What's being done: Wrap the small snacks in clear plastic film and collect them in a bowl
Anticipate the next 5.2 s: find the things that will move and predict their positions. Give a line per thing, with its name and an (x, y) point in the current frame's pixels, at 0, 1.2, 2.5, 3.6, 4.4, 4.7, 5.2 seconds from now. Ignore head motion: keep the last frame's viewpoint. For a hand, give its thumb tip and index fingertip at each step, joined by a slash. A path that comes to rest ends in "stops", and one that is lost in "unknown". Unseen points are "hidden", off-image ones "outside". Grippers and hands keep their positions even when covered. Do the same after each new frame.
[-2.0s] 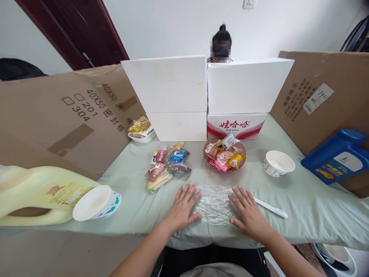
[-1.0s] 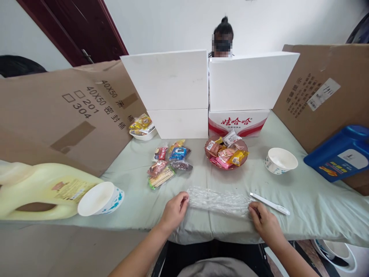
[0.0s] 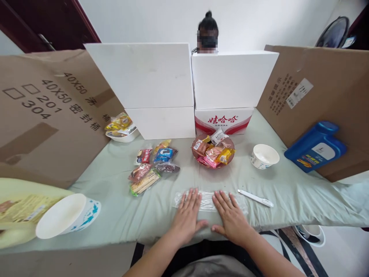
clear plastic film: (209, 202) (221, 202) (211, 194) (213, 196) (219, 198) stops
left hand: (205, 218)/(201, 194) (216, 238)/(218, 209) (211, 219)/(215, 209) (212, 206)/(214, 195) (209, 205)/(215, 189) (216, 211)/(221, 203) (215, 207)/(218, 206)
right hand: (213, 227)/(213, 198) (222, 190)/(219, 186) (212, 178)/(215, 180) (219, 226)/(214, 205) (226, 195)/(227, 196) stops

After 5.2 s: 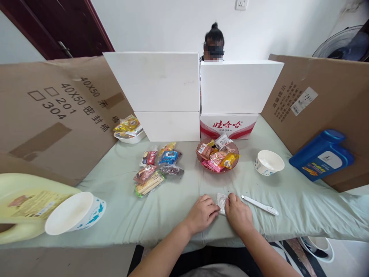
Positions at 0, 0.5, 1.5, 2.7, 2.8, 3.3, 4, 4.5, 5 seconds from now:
clear plastic film: (171, 172) (171, 172) (171, 172) (189, 180) (203, 193) (206, 196) (211, 197) (212, 204) (216, 198)
dark brown snack packet: (172, 172) (172, 172) (172, 172) (190, 181) (204, 195) (206, 198) (211, 199) (214, 201) (215, 202)
white utility knife: (260, 205) (260, 205) (260, 205) (256, 200) (249, 198) (229, 196) (267, 204) stops
left hand: (218, 212)/(221, 212) (217, 211)/(221, 211) (210, 202)/(213, 205) (184, 188)/(189, 180) (198, 200)/(203, 192) (199, 208)/(199, 199) (201, 196)/(204, 197) (198, 226)/(200, 225) (197, 203)/(202, 198)
right hand: (228, 200)/(228, 202) (226, 209)/(225, 198) (266, 162)/(261, 159) (259, 207)/(257, 199) (254, 206)/(251, 198) (238, 202)/(230, 196) (219, 203)/(215, 190) (241, 214)/(240, 207) (231, 204)/(227, 200)

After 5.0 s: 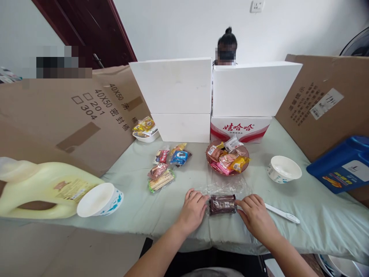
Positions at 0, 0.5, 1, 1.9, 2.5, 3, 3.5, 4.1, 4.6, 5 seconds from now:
clear plastic film: (224, 200) (222, 213) (221, 214) (228, 214) (228, 218) (221, 215) (220, 215) (212, 214) (212, 217) (210, 217)
dark brown snack packet: (223, 204) (219, 204) (219, 210) (225, 156) (220, 162) (217, 153) stops
left hand: (205, 203)/(210, 199) (208, 206)/(213, 207) (208, 202)/(211, 203) (209, 206)/(212, 207) (209, 205)/(212, 207) (211, 212)/(214, 196) (188, 238)/(195, 237) (185, 200)/(188, 196) (225, 231)/(228, 209) (225, 233)/(228, 210)
right hand: (239, 208)/(235, 204) (227, 213)/(221, 208) (226, 220)/(213, 203) (224, 165)/(219, 149) (216, 170)/(217, 151) (236, 216)/(232, 201) (254, 251)/(244, 241) (242, 210)/(239, 204) (238, 204)/(240, 199) (240, 200)/(238, 198)

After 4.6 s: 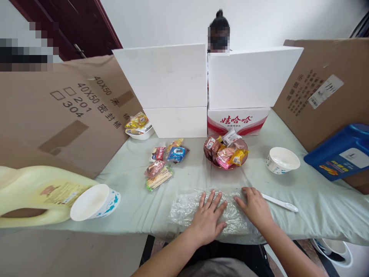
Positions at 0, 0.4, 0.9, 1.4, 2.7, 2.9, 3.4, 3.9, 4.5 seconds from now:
clear plastic film: (213, 212) (211, 212) (212, 211) (210, 212) (212, 206) (222, 216) (230, 212) (227, 206) (227, 207)
left hand: (226, 224)/(229, 202) (226, 225)/(228, 203) (207, 218)/(205, 193) (176, 230)/(183, 223) (194, 210)/(192, 195) (219, 224)/(219, 211) (226, 241)/(230, 241) (224, 241)/(232, 229) (226, 243)/(231, 227)
right hand: (238, 197)/(240, 192) (240, 193)/(239, 191) (222, 224)/(220, 201) (243, 237)/(235, 232) (236, 230)/(233, 207) (253, 239)/(242, 232) (245, 221)/(239, 222) (228, 194)/(226, 186) (228, 190)/(225, 185)

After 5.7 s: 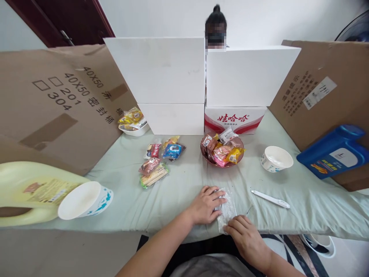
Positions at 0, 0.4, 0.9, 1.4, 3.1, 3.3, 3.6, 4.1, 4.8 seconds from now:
clear plastic film: (226, 211) (221, 201) (217, 197) (224, 195) hidden hidden hidden hidden hidden
clear plastic film: (173, 152) (173, 152) (173, 152) (173, 152) (172, 150) (174, 150) (197, 175) (211, 199) (195, 195)
blue snack packet: (172, 152) (172, 152) (172, 152) (172, 152) (172, 150) (174, 150) (194, 174) (209, 198) (208, 199)
white utility knife: (271, 199) (271, 199) (271, 199) (271, 199) (264, 197) (264, 198) (263, 199) (266, 202) (271, 206)
left hand: (222, 213)/(227, 201) (216, 209)/(227, 192) (213, 200)/(220, 190) (219, 205)/(220, 205) (184, 164)/(184, 151) (178, 155)/(177, 145) (189, 169)/(188, 165) (209, 203)/(203, 185) (184, 192)/(182, 190)
right hand: (231, 231)/(220, 227) (226, 204)/(221, 205) (222, 190)/(221, 192) (231, 186)/(232, 185) (264, 196)/(263, 190) unknown

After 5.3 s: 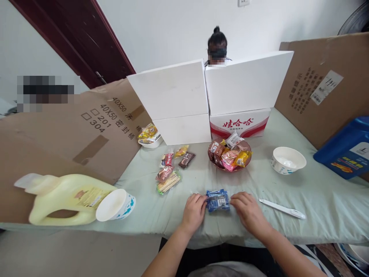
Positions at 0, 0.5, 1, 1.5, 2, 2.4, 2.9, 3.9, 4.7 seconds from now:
clear plastic film: (218, 202) (221, 206) (213, 217) (209, 219) (214, 216) (215, 203) (215, 206) (218, 211) (220, 208)
blue snack packet: (217, 201) (219, 202) (221, 200) (202, 195) (230, 166) (234, 161) (231, 161) stops
left hand: (205, 201)/(210, 198) (217, 236)/(221, 236) (215, 210)/(216, 193) (193, 196)/(196, 193) (225, 171)/(225, 168) (234, 163)/(232, 159) (237, 171)/(229, 164) (222, 218)/(227, 196) (199, 228)/(202, 205)
right hand: (235, 204)/(229, 204) (251, 209)/(245, 203) (233, 221)/(232, 221) (233, 218)/(232, 218) (233, 218)/(231, 218) (236, 219)/(231, 217) (234, 219)/(230, 217) (234, 206)/(232, 200) (243, 205)/(239, 190)

